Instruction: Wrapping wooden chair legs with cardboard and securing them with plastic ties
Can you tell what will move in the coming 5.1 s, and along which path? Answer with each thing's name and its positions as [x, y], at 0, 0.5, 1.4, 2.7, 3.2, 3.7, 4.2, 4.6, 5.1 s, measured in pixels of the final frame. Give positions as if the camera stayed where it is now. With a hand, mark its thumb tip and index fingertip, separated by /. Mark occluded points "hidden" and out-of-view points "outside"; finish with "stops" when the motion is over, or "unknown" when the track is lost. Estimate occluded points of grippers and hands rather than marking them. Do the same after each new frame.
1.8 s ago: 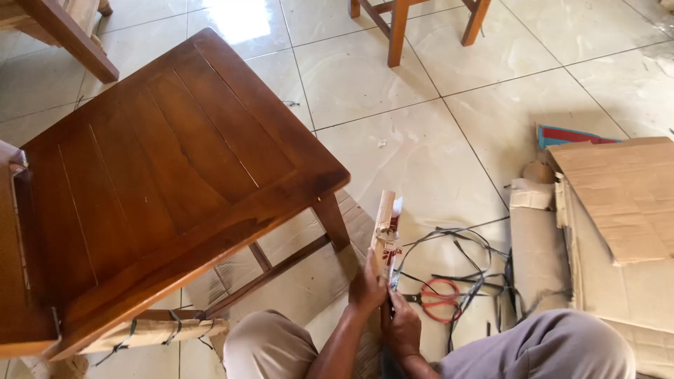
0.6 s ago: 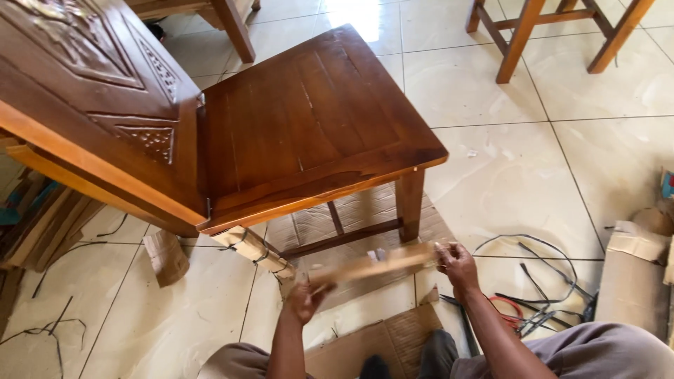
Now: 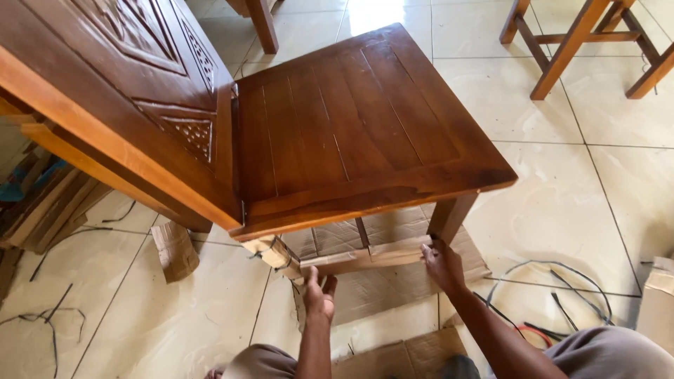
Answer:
left hand: [310, 270]/[316, 267] [311, 258]/[322, 260] [313, 251]/[323, 253] [352, 249]/[348, 238] [352, 254]/[348, 240] [349, 256]/[346, 245] [353, 257]/[349, 242] [352, 257]/[346, 246] [363, 249]/[356, 239]
right hand: [423, 251]/[429, 232] [418, 247]/[426, 246] [405, 269]/[417, 244] [396, 243]/[384, 226] [395, 248]/[380, 230] [398, 257]/[394, 235] [391, 250]/[386, 223] [385, 246]/[379, 230] [386, 246]/[386, 233]

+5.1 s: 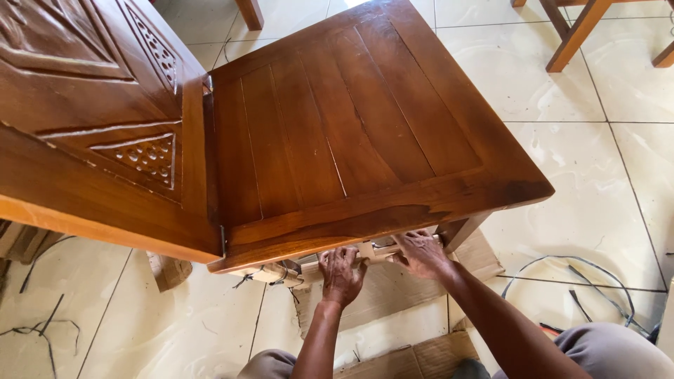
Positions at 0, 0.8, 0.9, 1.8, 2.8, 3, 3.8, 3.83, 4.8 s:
black plastic tie: hidden hidden hidden hidden hidden [508, 349] [588, 354] [592, 356] [504, 329]
left hand: [367, 263]/[359, 252] [373, 265]/[356, 254] [373, 265]/[356, 256] [377, 266]/[357, 253] [462, 329]/[454, 325] [495, 343]/[484, 317] [551, 347]/[545, 344] [559, 347]/[553, 344] [500, 301]/[496, 291]
right hand: [393, 257]/[391, 242] [392, 260]/[391, 246] [392, 261]/[390, 246] [418, 269]/[411, 236] [501, 353]/[504, 342] [516, 355]/[517, 347] [626, 365]/[622, 353] [629, 366]/[627, 354] [520, 353]/[515, 353]

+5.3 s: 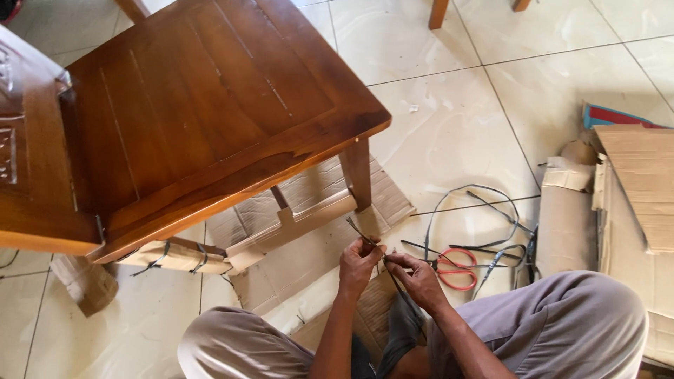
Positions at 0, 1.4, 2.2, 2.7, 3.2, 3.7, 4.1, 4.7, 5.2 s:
black plastic tie: [388, 265] [373, 265] [370, 266] [334, 249] [337, 251] [342, 224] [341, 249] [338, 246] [344, 245]
left hand: [383, 249]/[381, 244] [369, 244]/[381, 244] [329, 212]/[325, 204] [331, 215]/[323, 196] [333, 212]/[333, 200] [336, 211]/[335, 201] [336, 210]/[332, 202] [339, 194]/[328, 196] [334, 193]/[329, 212]
right hand: [390, 268]/[386, 264] [381, 270]/[373, 269] [358, 225]/[353, 229] [334, 203]/[341, 202] [336, 201]/[342, 204] [339, 228]/[334, 231] [336, 212]/[333, 211] [337, 209]/[342, 211] [335, 209]/[341, 212]

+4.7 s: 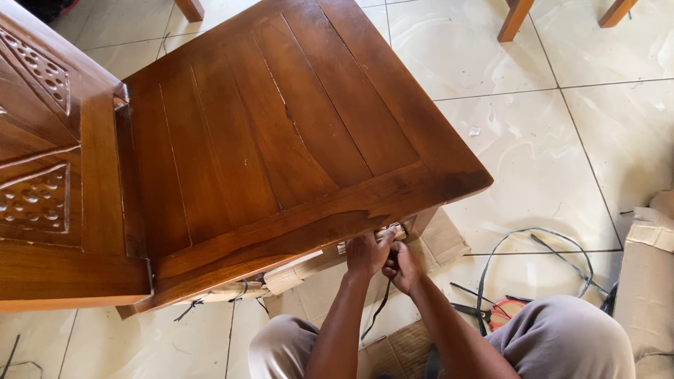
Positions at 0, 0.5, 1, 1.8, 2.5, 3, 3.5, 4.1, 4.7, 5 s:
black plastic tie: [388, 288] [394, 288] [387, 242] [390, 252] [381, 238] [386, 242] [385, 243] [386, 251] stops
left hand: [394, 232]/[378, 230] [386, 227]/[377, 246] [382, 229]/[379, 226] [373, 234]/[378, 239] [374, 231]/[377, 238] [374, 230]/[375, 234] [374, 228]/[374, 235] [365, 225]/[376, 230] [369, 226]/[375, 227] [373, 231]/[376, 234]
right hand: [388, 245]/[394, 249] [388, 247]/[395, 252] [390, 251]/[390, 254] [369, 230]/[373, 223] [406, 238]/[394, 236] [381, 260]/[384, 239] [384, 250]/[382, 256] [393, 271]/[398, 272] [392, 277]/[387, 271] [393, 278]/[386, 278]

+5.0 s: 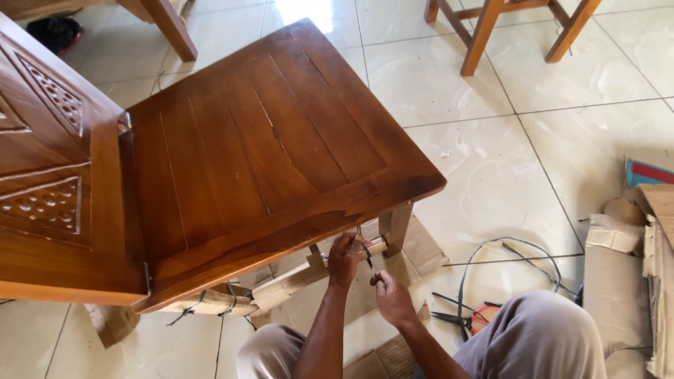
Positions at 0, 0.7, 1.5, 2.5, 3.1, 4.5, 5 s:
left hand: [359, 238]/[363, 240] [372, 266]/[376, 265] [377, 274]/[380, 273] [373, 274]/[375, 274] [377, 275]/[378, 280] [360, 241]/[364, 248] [358, 247]/[366, 248]
right hand: [379, 282]/[373, 283] [384, 293]/[377, 293] [383, 261]/[382, 261] [375, 264]/[375, 267] [382, 270]/[375, 260] [373, 250]/[371, 254] [374, 253]/[369, 253]

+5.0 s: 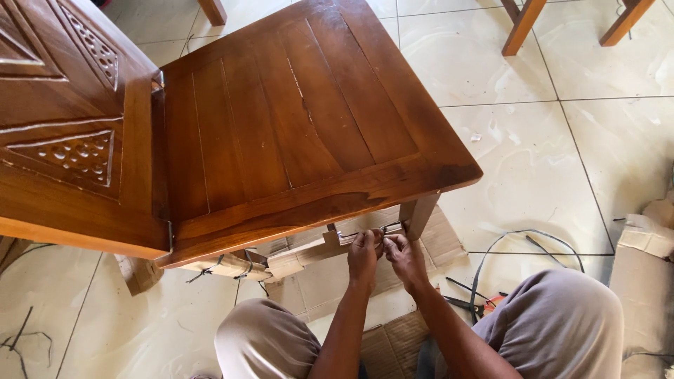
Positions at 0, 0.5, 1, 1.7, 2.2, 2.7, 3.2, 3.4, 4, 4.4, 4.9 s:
left hand: [368, 230]/[377, 232] [384, 252]/[382, 239] [381, 247]/[382, 254] [363, 230]/[366, 236] [377, 231]/[378, 230] [375, 234]/[373, 224] [374, 217]/[374, 217] [374, 232]/[364, 217] [375, 231]/[374, 231] stops
right hand: [384, 237]/[379, 237] [387, 241]/[381, 242] [387, 242]/[381, 242] [383, 244]/[383, 243] [388, 247]/[382, 243] [393, 255]/[385, 249] [387, 255]/[382, 250] [389, 255]/[383, 251] [399, 253]/[388, 234] [386, 252]/[390, 240] [383, 243]/[379, 232]

